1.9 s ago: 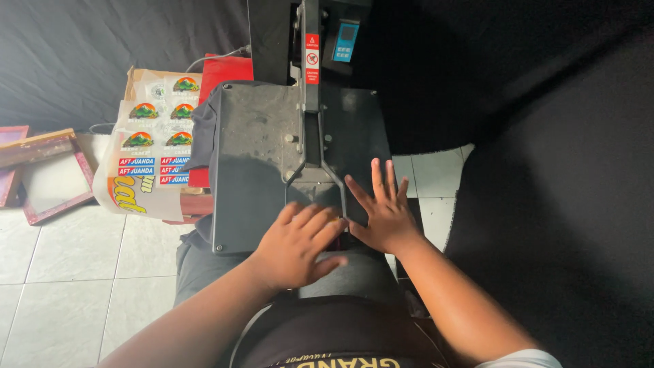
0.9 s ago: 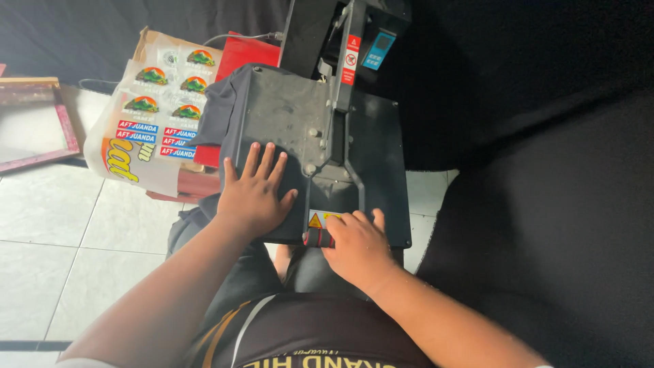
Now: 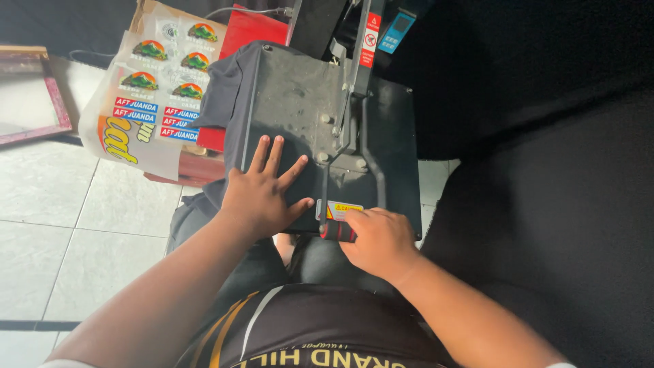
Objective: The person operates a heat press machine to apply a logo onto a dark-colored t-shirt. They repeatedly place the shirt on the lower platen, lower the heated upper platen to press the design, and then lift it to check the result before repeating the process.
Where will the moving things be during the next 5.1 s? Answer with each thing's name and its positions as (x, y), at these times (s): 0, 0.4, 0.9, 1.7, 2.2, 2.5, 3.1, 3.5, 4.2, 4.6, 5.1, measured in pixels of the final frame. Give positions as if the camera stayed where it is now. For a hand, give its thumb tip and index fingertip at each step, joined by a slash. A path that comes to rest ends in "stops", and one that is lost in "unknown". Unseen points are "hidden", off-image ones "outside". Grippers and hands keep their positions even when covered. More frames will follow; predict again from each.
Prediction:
black heat press platen with lever handle: (332, 139) (330, 139) (334, 142) (347, 147) (374, 130) (395, 98) (382, 86) stops
Senam sehat logo transfer sheet: hidden hidden hidden hidden hidden (341, 177) (341, 177) (324, 170) (323, 209) (329, 150) (329, 150)
left hand: (310, 199)/(303, 161) (309, 200)/(302, 159) (296, 206)/(297, 167) (247, 217)/(271, 197) (260, 162)/(280, 150) (275, 87)/(292, 86) (243, 130)/(206, 88) (280, 186)/(275, 162) (280, 195)/(281, 187) (279, 135)/(276, 131) (298, 171)/(287, 143)
right hand: (336, 238)/(351, 222) (352, 262)/(357, 205) (421, 230)/(410, 209) (437, 232)/(421, 210) (503, 196)/(474, 179) (544, 149)/(505, 141) (495, 163)/(516, 152) (367, 186)/(384, 166) (371, 205)/(369, 210) (376, 161)/(378, 164) (359, 180)/(364, 160)

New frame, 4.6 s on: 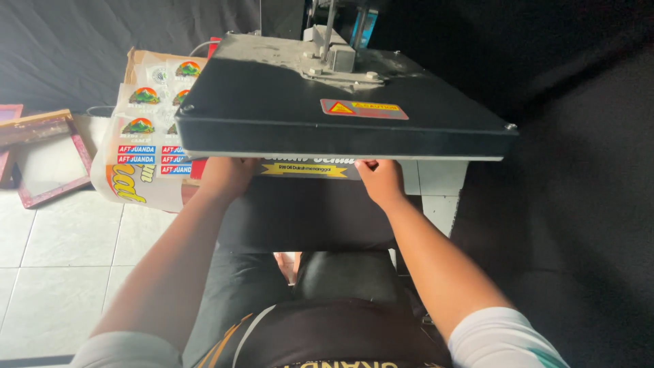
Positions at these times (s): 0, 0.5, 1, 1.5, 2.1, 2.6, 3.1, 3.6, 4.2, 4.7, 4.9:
Senam sehat logo transfer sheet: (307, 164) (306, 164) (313, 163) (320, 162) (308, 159) stops
left hand: (254, 158)/(252, 154) (278, 190)/(265, 163) (278, 186)/(263, 159) (277, 188)/(267, 161) (278, 189)/(267, 162) (278, 191)/(266, 164) (276, 191)/(265, 164) (277, 192)/(264, 155) (299, 213)/(295, 180) (254, 157)/(247, 144) (248, 150)/(236, 146)
right hand: (360, 165)/(363, 168) (345, 188)/(347, 166) (343, 181)/(348, 161) (345, 185)/(347, 164) (346, 187)/(347, 165) (346, 187)/(347, 164) (345, 188)/(348, 165) (337, 191)/(342, 160) (317, 217)/(312, 188) (362, 153)/(365, 153) (367, 158)/(372, 159)

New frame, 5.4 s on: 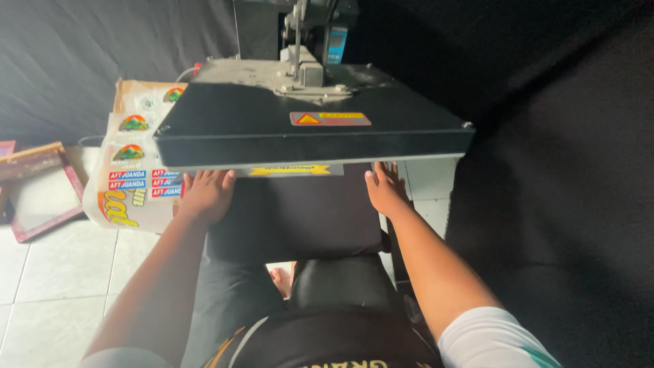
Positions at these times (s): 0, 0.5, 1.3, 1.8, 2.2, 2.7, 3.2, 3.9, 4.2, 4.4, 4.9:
left hand: (230, 172)/(227, 165) (203, 168)/(199, 173) (217, 211)/(209, 234) (217, 244)/(200, 264) (284, 238)/(275, 203) (248, 240)/(227, 208) (266, 210)/(246, 181) stops
right hand: (370, 173)/(379, 157) (373, 162)/(374, 168) (372, 205)/(375, 213) (383, 228)/(393, 242) (314, 234)/(312, 200) (361, 215)/(368, 187) (337, 198)/(343, 173) stops

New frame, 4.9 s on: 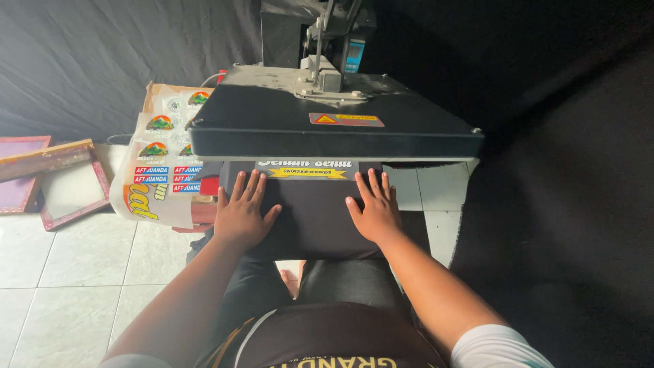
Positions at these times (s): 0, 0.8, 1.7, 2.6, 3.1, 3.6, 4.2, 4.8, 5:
black heat press platen with lever handle: (331, 109) (331, 109) (331, 109) (330, 119) (316, 161) stops
left hand: (280, 206)/(262, 177) (299, 224)/(296, 196) (203, 196)/(198, 202) (199, 126)/(185, 152) (219, 215)/(205, 247) (226, 222)/(218, 243) (278, 236)/(270, 206) (270, 197)/(251, 169) (254, 195)/(224, 171)
right hand: (348, 199)/(359, 175) (315, 229)/(312, 200) (420, 186)/(424, 177) (462, 130)/(461, 156) (414, 214)/(427, 227) (400, 224)/(412, 232) (365, 235)/(358, 205) (369, 188)/(370, 163) (388, 186)/(397, 166)

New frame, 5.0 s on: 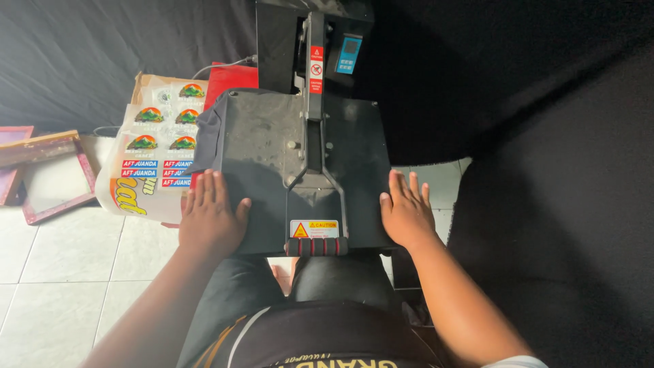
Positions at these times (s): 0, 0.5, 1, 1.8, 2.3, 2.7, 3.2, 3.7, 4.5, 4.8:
left hand: (248, 201)/(217, 176) (282, 212)/(265, 178) (281, 214)/(257, 166) (283, 213)/(266, 168) (286, 214)/(274, 179) (285, 218)/(268, 169) (287, 216)/(276, 180) (285, 219)/(266, 169) (286, 216)/(276, 180) (286, 217)/(267, 169)
right hand: (382, 194)/(391, 173) (347, 215)/(347, 181) (348, 213)/(360, 173) (346, 214)/(357, 173) (342, 217)/(347, 178) (348, 215)/(356, 174) (344, 217)/(344, 183) (349, 215)/(361, 174) (344, 217)/(343, 183) (349, 215)/(361, 173)

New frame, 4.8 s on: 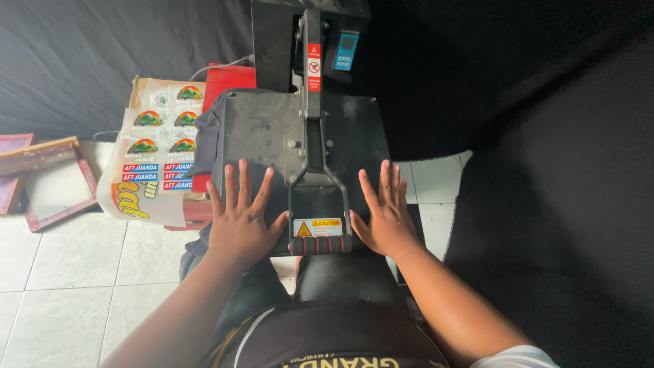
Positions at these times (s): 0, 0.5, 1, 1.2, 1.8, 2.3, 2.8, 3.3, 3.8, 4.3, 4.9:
left hand: (288, 216)/(268, 169) (294, 246)/(302, 203) (249, 208)/(243, 179) (265, 233)/(248, 197) (266, 263)/(247, 224) (261, 196)/(241, 170) (277, 275)/(248, 232) (283, 203)/(261, 174) (280, 206)/(275, 194) (351, 259)/(323, 243) (343, 257)/(325, 237)
right hand: (351, 212)/(362, 170) (338, 233)/(323, 204) (376, 197)/(373, 171) (363, 220)/(364, 186) (373, 245)/(370, 214) (369, 187)/(368, 164) (353, 213)/(351, 199) (306, 254)/(320, 242) (385, 188)/(397, 161) (397, 211)/(394, 207) (378, 247)/(372, 225)

